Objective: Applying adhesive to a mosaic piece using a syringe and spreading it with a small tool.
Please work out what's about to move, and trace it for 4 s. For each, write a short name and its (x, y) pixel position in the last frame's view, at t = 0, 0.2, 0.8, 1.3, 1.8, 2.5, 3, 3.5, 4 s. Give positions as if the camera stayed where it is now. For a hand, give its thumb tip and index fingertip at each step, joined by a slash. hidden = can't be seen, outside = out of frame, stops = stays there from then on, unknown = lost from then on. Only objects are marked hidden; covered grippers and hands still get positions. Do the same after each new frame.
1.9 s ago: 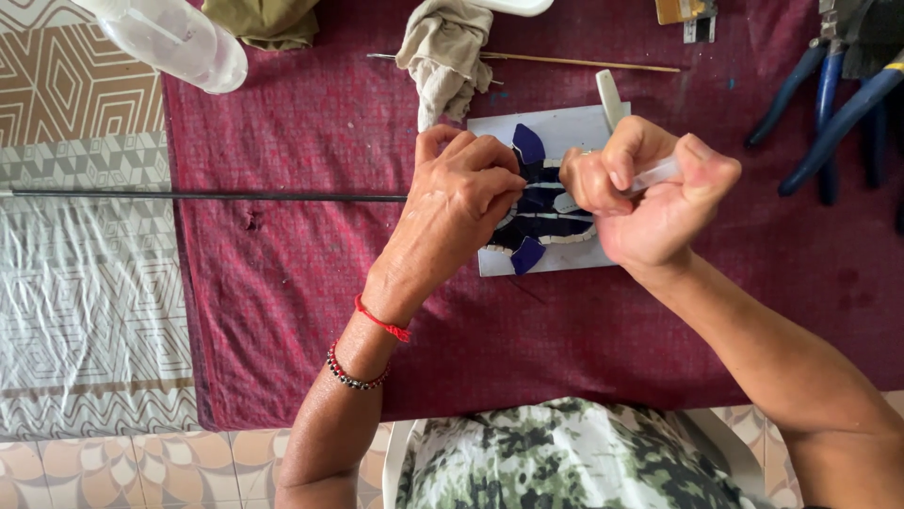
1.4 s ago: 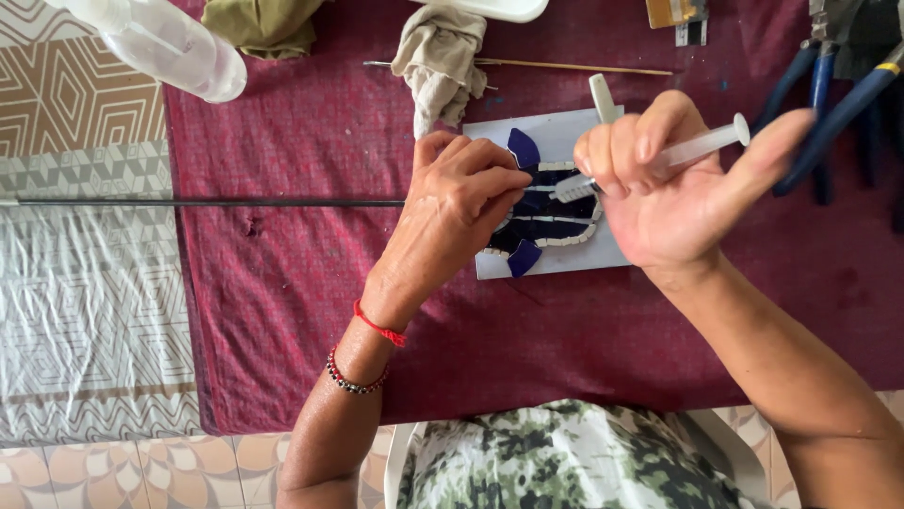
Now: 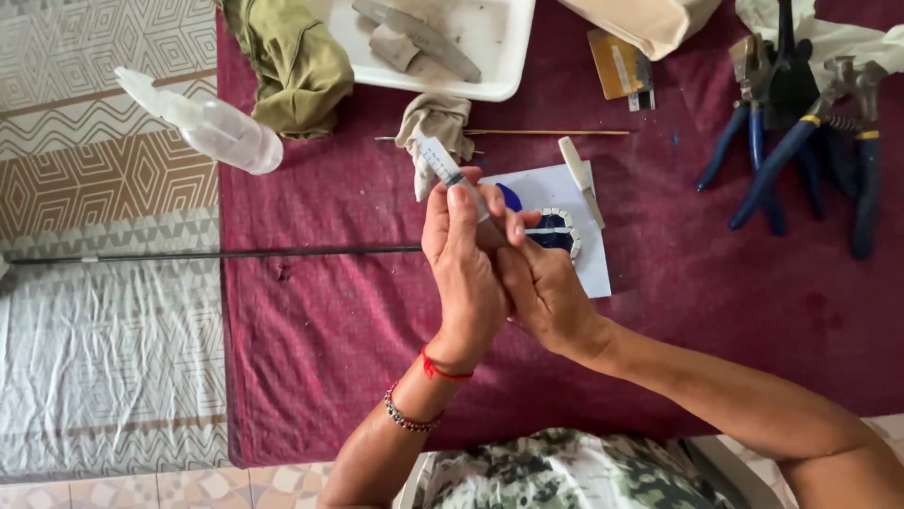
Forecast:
clear plastic syringe: (460, 188) (464, 180) (348, 152) (412, 174) (445, 172) (499, 187) (513, 218) stops
left hand: (455, 190)/(475, 173) (457, 180)/(476, 165) (342, 148)/(380, 148) (401, 169)/(429, 165) (436, 177)/(458, 168) (496, 181)/(523, 164) (501, 217)/(546, 225) (518, 218)/(558, 232) (523, 220)/(571, 233)
right hand: (504, 257)/(489, 280) (511, 249)/(499, 274) (512, 278)/(502, 320) (521, 250)/(514, 288) (524, 249)/(532, 279) (501, 289)/(538, 175) (493, 309)/(487, 247) (488, 299)/(478, 249) (492, 302)/(483, 255)

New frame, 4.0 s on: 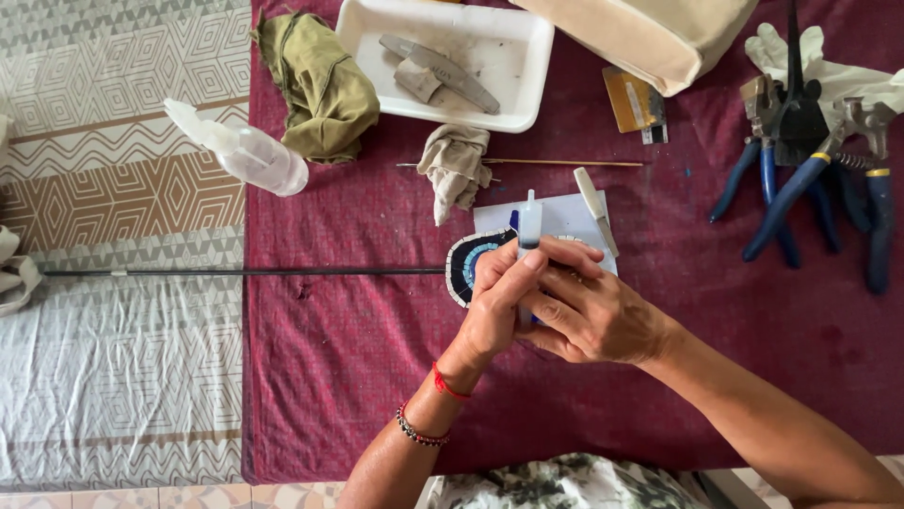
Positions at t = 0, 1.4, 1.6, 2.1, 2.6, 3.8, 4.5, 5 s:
clear plastic syringe: (528, 243) (516, 223) (500, 217) (509, 218) (487, 201) (431, 194) (488, 196) (504, 204)
beige canvas bag: (643, 34) (643, 34) (643, 34) (643, 34) (643, 34) (643, 34) (643, 34) outside
thin wooden skewer: (562, 163) (562, 163) (562, 163) (562, 163) (562, 163) (598, 169) stops
left hand: (541, 250)/(587, 263) (504, 221)/(542, 219) (494, 218)/(521, 207) (525, 225)/(516, 211) (488, 217)/(480, 206) (456, 198)/(454, 191) (495, 209)/(489, 186) (515, 206)/(511, 201)
right hand: (508, 328)/(501, 282) (520, 290)/(503, 262) (525, 280)/(497, 254) (533, 279)/(511, 266) (560, 189)/(558, 183) (596, 172)/(598, 160) (589, 55)/(603, 63) (635, 26)/(639, 10)

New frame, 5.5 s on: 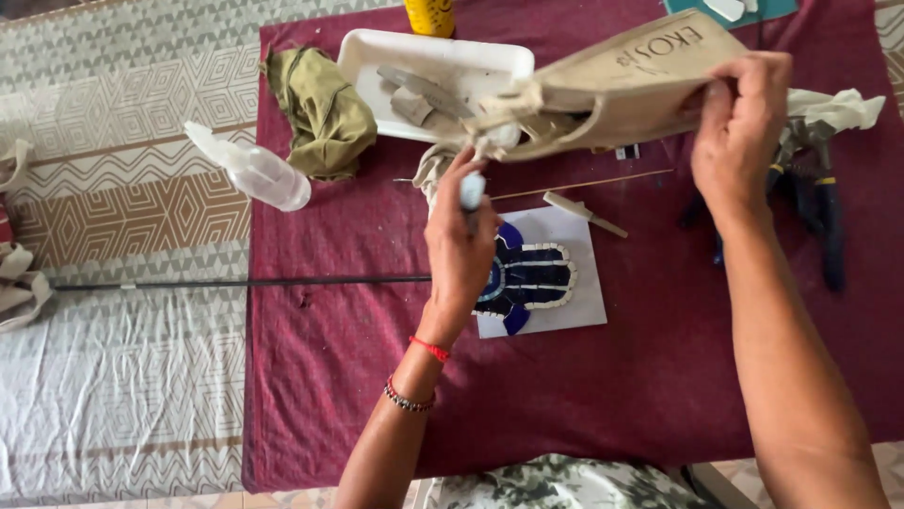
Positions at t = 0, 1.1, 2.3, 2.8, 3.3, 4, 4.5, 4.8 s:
clear plastic syringe: (470, 201) (551, 54) (419, 194) (464, 194) (515, 206) stops
beige canvas bag: (621, 88) (647, 85) (605, 87) stops
long wooden skewer: hidden hidden (595, 134) (654, 103) (651, 101) (633, 102) (630, 105) (646, 108)
left hand: (481, 202)/(482, 163) (576, 71)/(547, 74) (445, 175)/(466, 181) (502, 197)/(505, 198) (523, 215)/(536, 185) stops
right hand: (720, 77)/(716, 77) (525, 131)/(528, 115) (691, 90)/(690, 89) (546, 142)/(540, 155) (605, 130)/(578, 136) (589, 135)/(563, 141) (577, 138)/(558, 150) (573, 143)/(556, 156)

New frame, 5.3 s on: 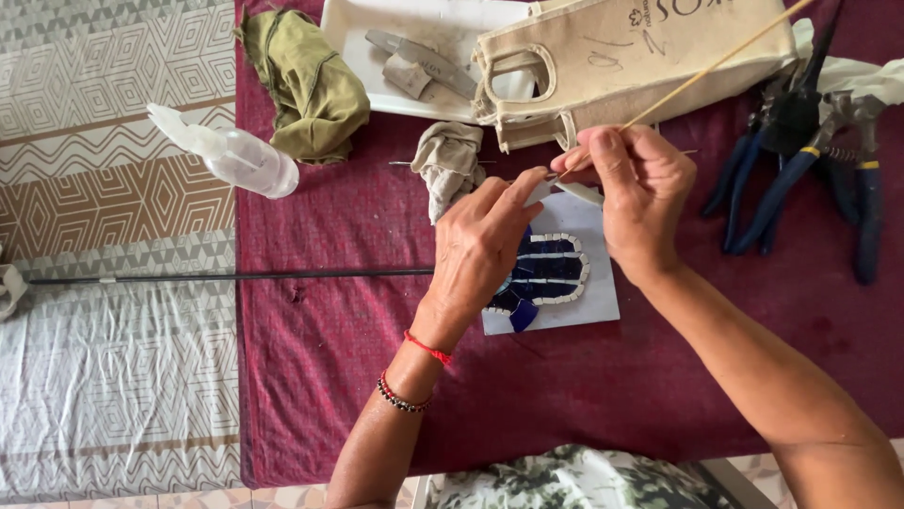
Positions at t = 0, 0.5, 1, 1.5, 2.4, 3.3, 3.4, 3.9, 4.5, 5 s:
clear plastic syringe: (531, 197) (520, 200) (521, 235) (523, 197) (519, 200) (520, 197) (515, 197) (469, 162) (532, 191) (672, 129)
long wooden skewer: (685, 86) (690, 89) (715, 110) (710, 127) (705, 122) (703, 119) (708, 109) (558, 158) (511, 143) (511, 143)
left hand: (537, 201)/(545, 166) (526, 206)/(531, 184) (521, 214)/(521, 251) (537, 203)/(538, 173) (530, 203)/(526, 181) (526, 205)/(517, 181) (523, 206)/(513, 186) (472, 179)/(475, 134) (487, 177)/(497, 166) (601, 287)/(600, 303)
right hand: (595, 132)/(574, 140) (557, 167)/(561, 155) (557, 199)/(565, 189) (553, 164)/(564, 160) (540, 165)/(551, 162) (536, 164)/(549, 161) (552, 148)/(557, 161) (573, 172)/(581, 170) (522, 227)/(516, 158) (789, 82)/(681, 132)

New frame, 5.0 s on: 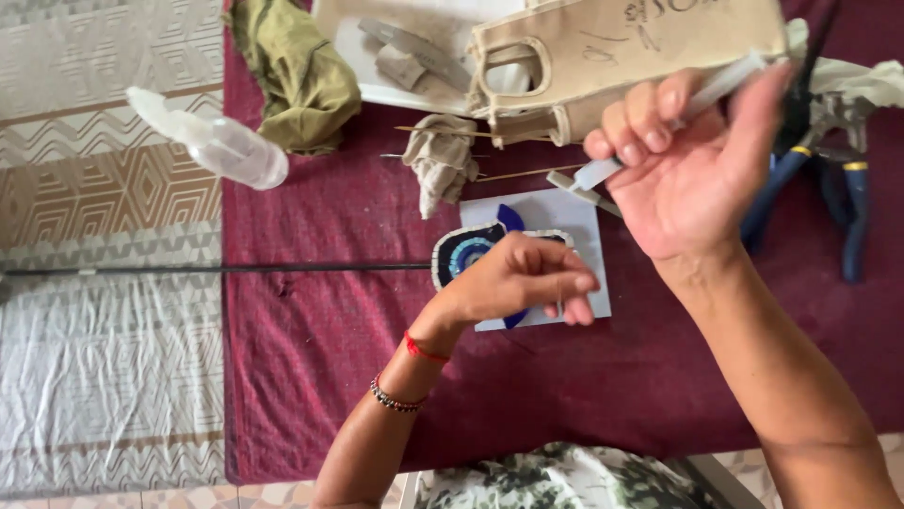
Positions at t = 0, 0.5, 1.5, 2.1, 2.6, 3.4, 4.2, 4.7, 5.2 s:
clear plastic syringe: (664, 124) (666, 144) (669, 151) (669, 150) (665, 157) (452, 154) (457, 157) (525, 151) (580, 185)
beige canvas bag: (631, 59) (631, 59) (631, 59) (631, 59) (631, 59) (631, 59) (653, 56) (720, 83) (737, 92)
left hand: (590, 284)/(589, 300) (585, 311)/(577, 328) (575, 308)/(576, 320) (572, 303)/(575, 312) (573, 278)/(595, 266) (474, 173)/(468, 164) (492, 163)/(475, 181) (602, 163)/(548, 179) (622, 186)/(585, 206)
right hand: (782, 77)/(673, 127) (759, 74)/(687, 150) (757, 79)/(693, 135) (755, 84)/(691, 138) (770, 107)/(672, 148) (523, 178)/(506, 169) (722, 48)/(720, 30) (829, 89)/(824, 73) (893, 71)/outside

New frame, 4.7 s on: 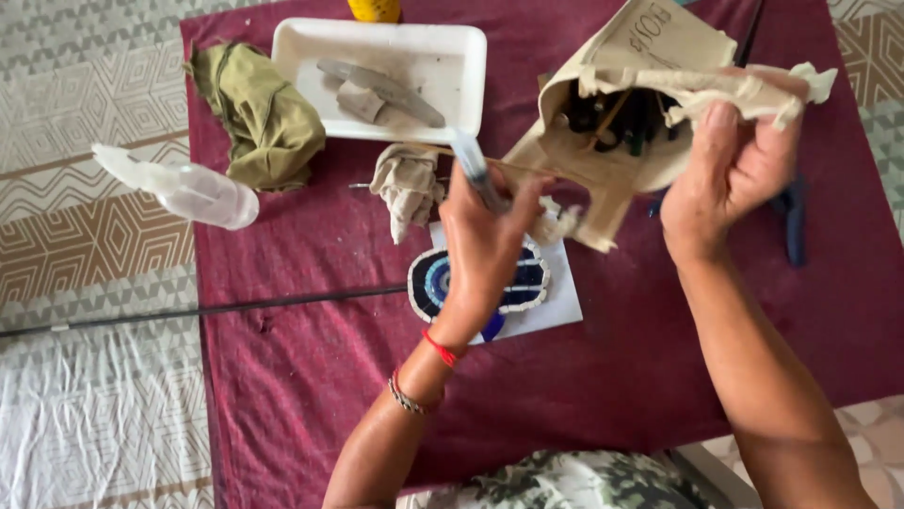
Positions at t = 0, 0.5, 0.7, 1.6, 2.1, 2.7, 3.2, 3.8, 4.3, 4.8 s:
clear plastic syringe: (477, 173) (531, 200) (528, 194) (514, 147) (474, 102) (408, 88) (343, 174) (426, 103) (515, 7) (401, 91)
beige canvas bag: (643, 99) (661, 106) (644, 99) (648, 79) (622, 60) (572, 78) (548, 82) (548, 89) (577, 59) (539, 65)
long wooden skewer: (523, 170) (523, 170) (523, 170) (523, 170) (523, 170) (523, 170) (523, 170) (523, 170) (653, 72) (613, 108)
left hand: (549, 178)/(502, 197) (569, 198)/(538, 219) (566, 191)/(538, 209) (544, 152)/(531, 155) (521, 113)/(491, 136) (413, 136)/(411, 121) (398, 164)/(378, 190) (468, 129)/(447, 137) (511, 46)/(503, 42) (439, 98)/(418, 125)
right hand: (732, 100)/(726, 86) (783, 81)/(817, 94) (706, 109)/(733, 126) (614, 91)/(624, 92) (595, 88)/(628, 61) (452, 105)/(452, 97) (423, 127)/(409, 143) (558, 172)/(536, 172) (581, 122)/(566, 122) (526, 125)/(543, 129)

